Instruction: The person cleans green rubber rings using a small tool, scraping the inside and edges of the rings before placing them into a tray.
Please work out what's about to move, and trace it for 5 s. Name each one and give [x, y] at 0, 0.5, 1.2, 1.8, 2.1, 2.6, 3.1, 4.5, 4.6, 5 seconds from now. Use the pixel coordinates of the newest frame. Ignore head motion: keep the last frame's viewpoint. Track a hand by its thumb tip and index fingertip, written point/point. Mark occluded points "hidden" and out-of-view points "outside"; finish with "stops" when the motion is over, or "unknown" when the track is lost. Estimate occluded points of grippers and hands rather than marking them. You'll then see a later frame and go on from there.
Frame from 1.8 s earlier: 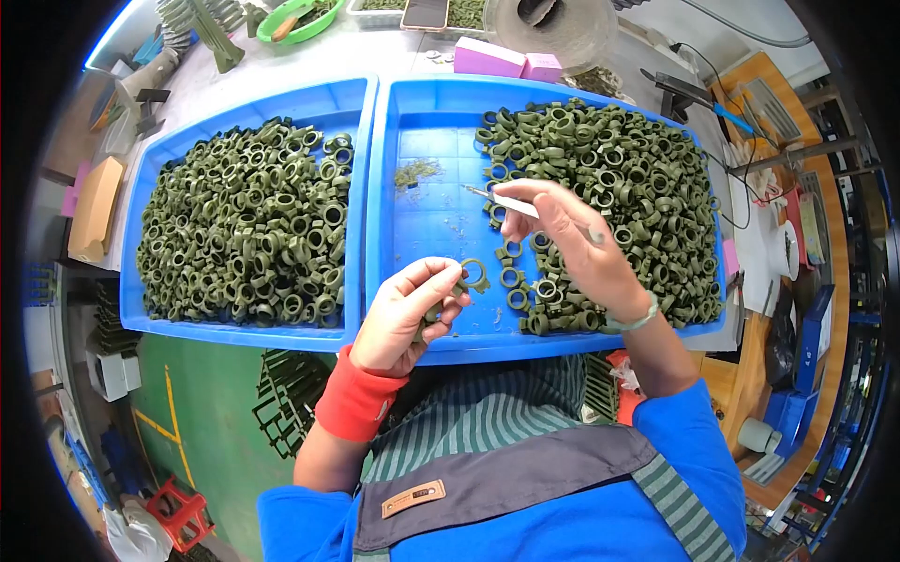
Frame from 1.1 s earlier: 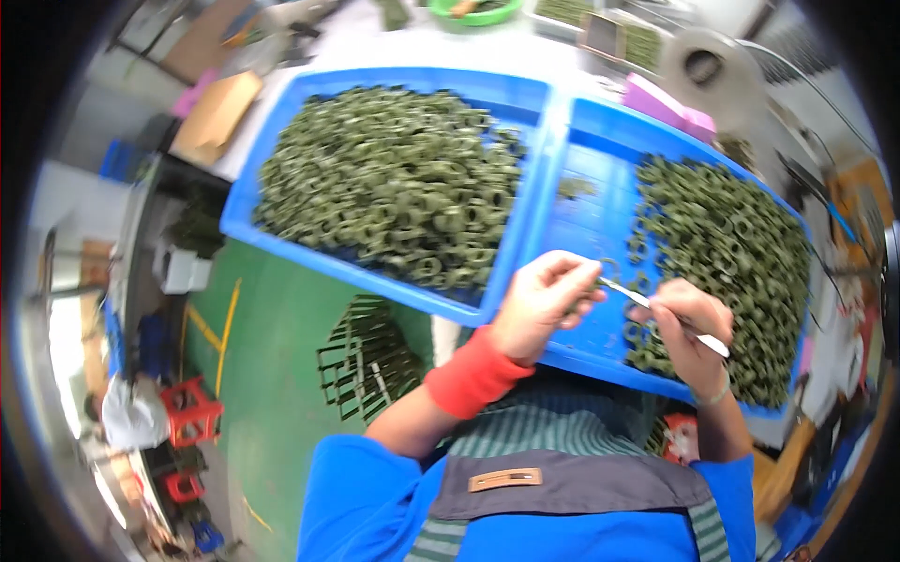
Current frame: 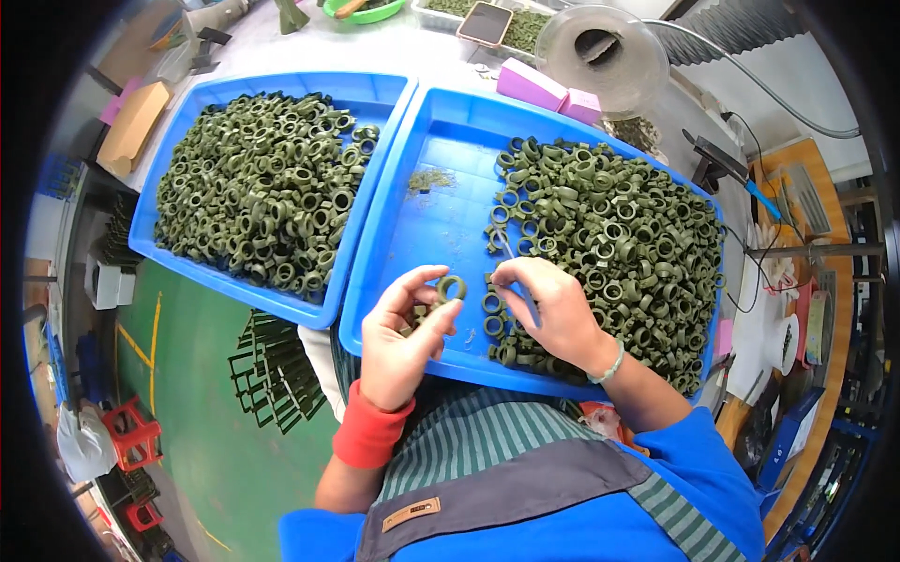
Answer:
small metal scalpel: [517, 273] [514, 284] [522, 273] [526, 278] [531, 279] [568, 271] [547, 320] [519, 275] [543, 279] [559, 279]
green rubber ring: hidden hidden [487, 301] [486, 292] [487, 290] [474, 315] [463, 310] [437, 312] [423, 309] [418, 310]
left hand: [450, 308]/[444, 273] [381, 275]/[380, 267] [480, 321]/[479, 295] [471, 309]/[471, 283] [474, 309]/[475, 283] [459, 313]/[466, 295] [448, 311]/[453, 290] [475, 299]/[478, 285] [468, 296]/[473, 287] [458, 293]/[463, 283]
right hand: [503, 292]/[498, 280] [512, 302]/[509, 292] [492, 303]/[501, 286] [502, 291]/[497, 280] [508, 286]/[498, 281] [549, 276]/[535, 280] [511, 314]/[511, 317] [494, 303]/[496, 287] [515, 281]/[500, 259] [535, 277]/[523, 288]

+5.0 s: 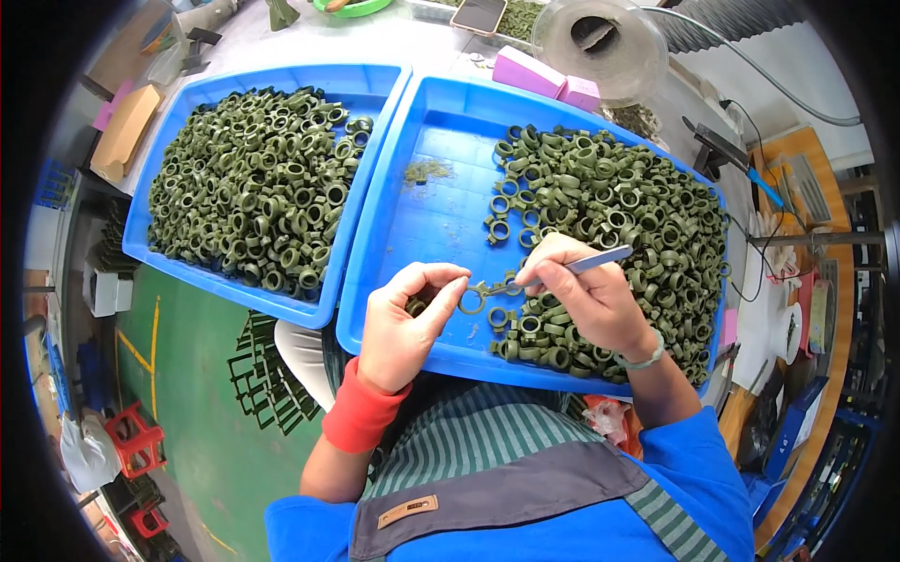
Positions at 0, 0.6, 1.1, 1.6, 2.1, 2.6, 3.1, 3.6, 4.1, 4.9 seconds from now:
small metal scalpel: [565, 270] [558, 335] [550, 248] [537, 243] [529, 242] [568, 274] [550, 283] [570, 252] [508, 300] [512, 270]
green rubber ring: [471, 299] [463, 272] [488, 275] hidden hidden hidden hidden hidden hidden hidden
green rubber ring: hidden hidden hidden hidden hidden [485, 302] [475, 322] [467, 274] [470, 285] hidden
left hand: [459, 286]/[464, 275] [447, 272]/[447, 258] [462, 291]/[463, 274] [467, 277]/[465, 259] [476, 297]/[479, 282] [468, 292]/[473, 287] [469, 300]/[472, 297] [452, 290]/[448, 279] [449, 304]/[447, 296] [438, 291]/[439, 259]
right hand: [540, 268]/[526, 280] [509, 320]/[505, 295] [518, 271]/[510, 252] [520, 292]/[523, 266] [504, 290]/[504, 264] [543, 262]/[513, 235] [536, 279]/[527, 289] [573, 244]/[530, 238] [506, 330]/[506, 317] [497, 305]/[499, 292]

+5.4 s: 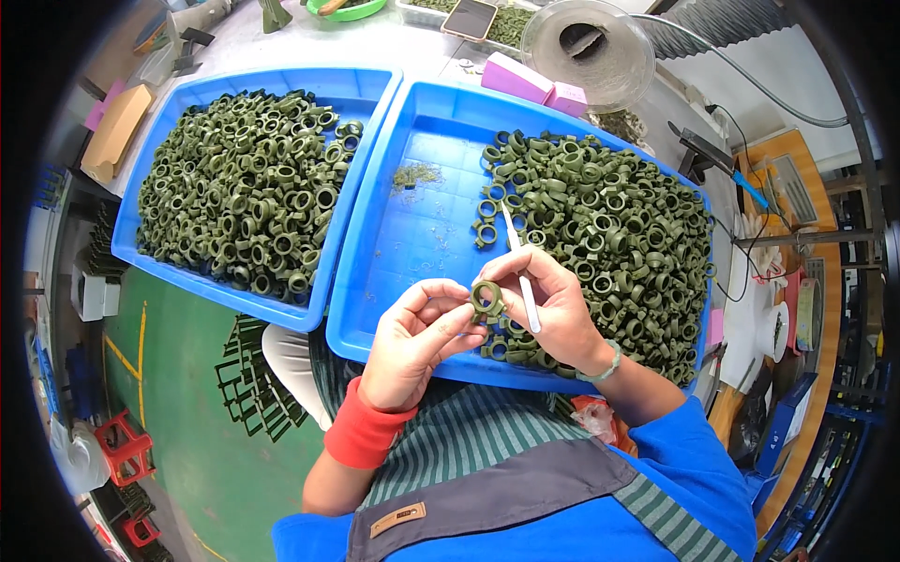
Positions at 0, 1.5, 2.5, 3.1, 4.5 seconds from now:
small metal scalpel: [520, 267] [561, 302] [495, 302] [497, 303] [488, 318]
green rubber ring: [487, 296] [458, 273] [460, 290] hidden hidden
green rubber ring: hidden [473, 334] [473, 334] [473, 334] [465, 286]
left hand: [462, 311]/[465, 293] [451, 297]/[444, 259] [438, 311]/[439, 305] [423, 296]/[426, 292] [445, 307]/[442, 284]
right hand: [491, 295]/[489, 276] [531, 298]/[512, 271] [498, 317]/[490, 306] [499, 324]/[495, 315] [475, 334]/[468, 313]

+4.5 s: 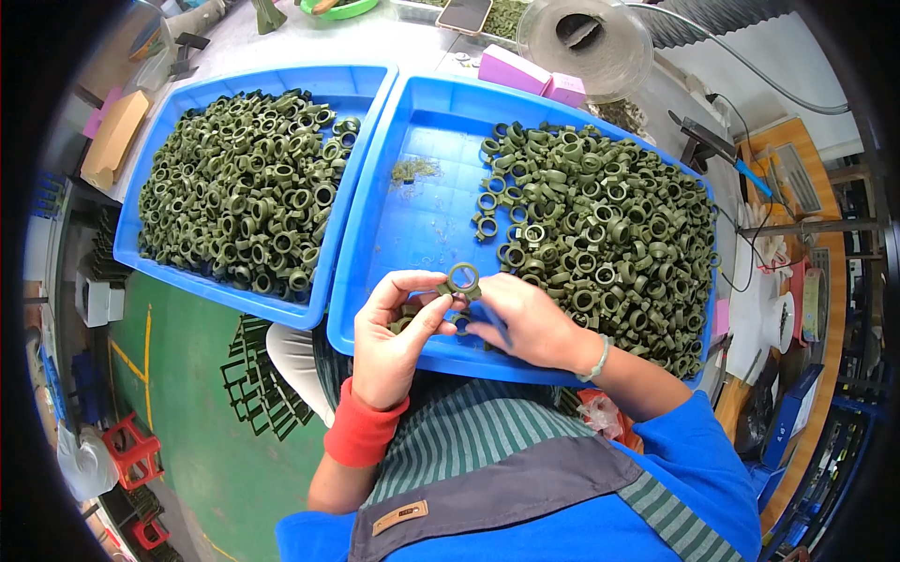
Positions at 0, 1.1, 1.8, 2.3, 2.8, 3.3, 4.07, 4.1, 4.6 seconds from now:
small metal scalpel: [489, 312] [520, 270] [508, 277] [514, 261] [523, 245] [523, 253] [554, 263] [554, 263] [547, 298]
green rubber ring: hidden [461, 289] [447, 300] [407, 287] hidden hidden hidden hidden hidden
green rubber ring: hidden hidden hidden hidden [489, 264] [478, 280] [464, 320] [464, 320] [453, 299]
left hand: [444, 302]/[441, 279] [442, 290]/[458, 284] [448, 309]/[436, 274] [413, 288]/[419, 251] [461, 297]/[459, 276] [461, 297]/[464, 285] [449, 313]/[456, 307] [450, 314]/[457, 309] [436, 297]/[441, 287]
right hand: [476, 328]/[469, 307] [485, 301]/[491, 283] [477, 313]/[486, 292] [517, 276]/[508, 267] [493, 264]/[496, 255] [502, 266]/[491, 256] [538, 265]/[528, 268] [536, 264]/[526, 268] [515, 293]/[511, 298]

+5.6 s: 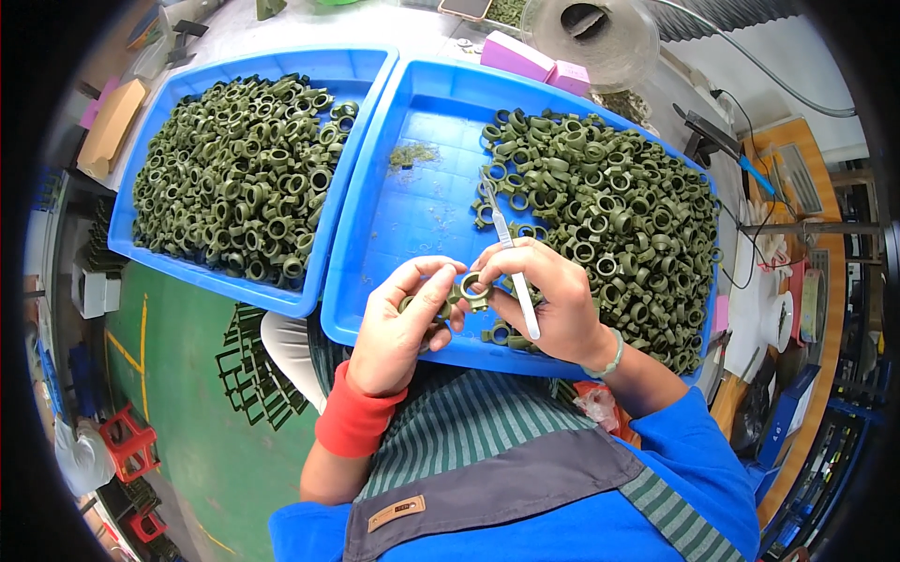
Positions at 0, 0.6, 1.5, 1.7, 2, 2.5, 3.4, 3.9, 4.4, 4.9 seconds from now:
small metal scalpel: [512, 260] [506, 263] [474, 278] [463, 300] [485, 272] [550, 236] [560, 252] [518, 253] [519, 250] [548, 234]
green rubber ring: [474, 288] [431, 281] hidden hidden hidden hidden hidden hidden hidden hidden
green rubber ring: hidden hidden [467, 326] [473, 327] [467, 292] [449, 290] [440, 282] [473, 272] [469, 271] [465, 270]
left hand: [442, 273]/[456, 273] [404, 258]/[420, 252] [421, 276]/[419, 246] [410, 274]/[406, 251] [457, 297]/[448, 269] [444, 282]/[452, 263] [426, 269]/[434, 252] [455, 295]/[453, 266] [452, 293]/[445, 264] [447, 294]/[443, 271]
right hand: [485, 292]/[485, 275] [500, 287]/[496, 263] [483, 312]/[468, 291] [480, 335]/[470, 317] [472, 316]/[466, 283] [549, 226]/[514, 227] [545, 247]/[505, 251] [491, 278]/[483, 261] [488, 278]/[484, 255] [541, 226]/[515, 221]

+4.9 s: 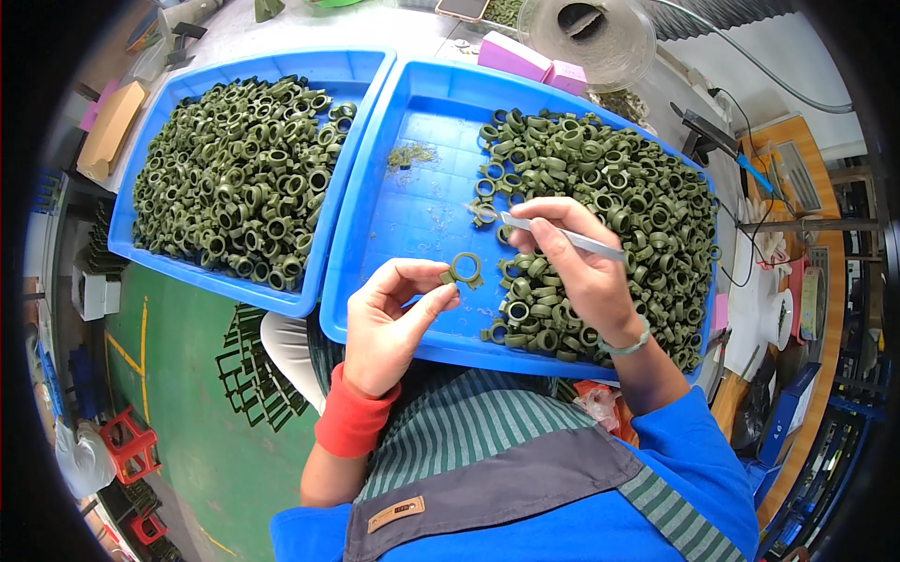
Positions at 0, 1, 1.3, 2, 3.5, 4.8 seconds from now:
small metal scalpel: [548, 232] [563, 233] [509, 262] [508, 274] [513, 269] [552, 288]
green rubber ring: [465, 268] [453, 253] [445, 258] [407, 265] [423, 285] hidden
green rubber ring: hidden hidden hidden hidden [472, 262] [409, 279]
left hand: [448, 293]/[444, 269] [435, 280]/[429, 259] [407, 273]/[423, 263] [387, 278]/[396, 245] [454, 290]/[445, 266] [437, 276]/[440, 251]
right hand: [541, 224]/[516, 219] [529, 239]/[517, 216] [506, 291]/[508, 278] [507, 295]/[505, 287] [503, 282]/[509, 266] [512, 284]/[503, 281]

